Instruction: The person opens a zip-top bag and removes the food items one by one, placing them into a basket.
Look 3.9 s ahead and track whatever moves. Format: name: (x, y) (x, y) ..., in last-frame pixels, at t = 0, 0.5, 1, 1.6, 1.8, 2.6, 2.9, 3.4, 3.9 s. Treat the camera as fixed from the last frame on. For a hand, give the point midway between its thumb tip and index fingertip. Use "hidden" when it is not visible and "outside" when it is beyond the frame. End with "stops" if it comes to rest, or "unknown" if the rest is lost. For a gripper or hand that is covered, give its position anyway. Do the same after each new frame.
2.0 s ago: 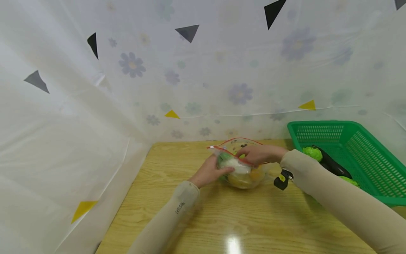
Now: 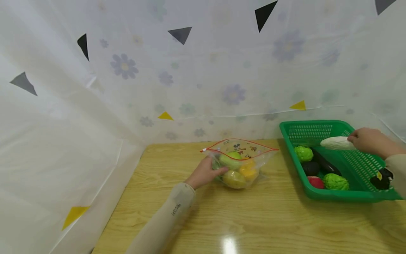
green pear: (232, 160) (232, 160) (232, 160) (232, 160) (232, 160) (230, 159) (230, 159) (234, 157) (261, 145)
left hand: (229, 162) (229, 162) (229, 163) (230, 162) (229, 163) (228, 165) (229, 166) (227, 171) (225, 175)

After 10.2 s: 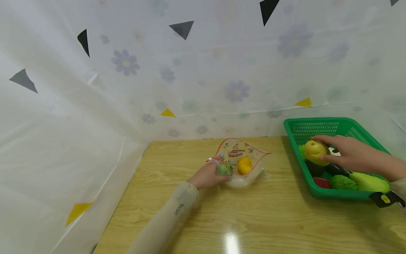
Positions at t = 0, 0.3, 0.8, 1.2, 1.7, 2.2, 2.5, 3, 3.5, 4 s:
yellow potato: hidden (327, 164) (332, 165) (334, 165) stops
green fruit with dark spots: (225, 169) (225, 169) (225, 169) (225, 169) (225, 169) (226, 169) (225, 171) (226, 171) (230, 164) (241, 153)

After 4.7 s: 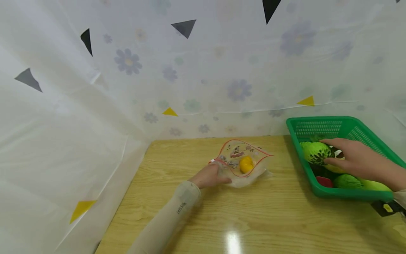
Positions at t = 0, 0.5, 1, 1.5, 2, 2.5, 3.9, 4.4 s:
small orange-yellow fruit: (247, 164) (247, 164) (247, 164) (247, 164) (247, 164) (244, 169) (238, 167) (242, 160)

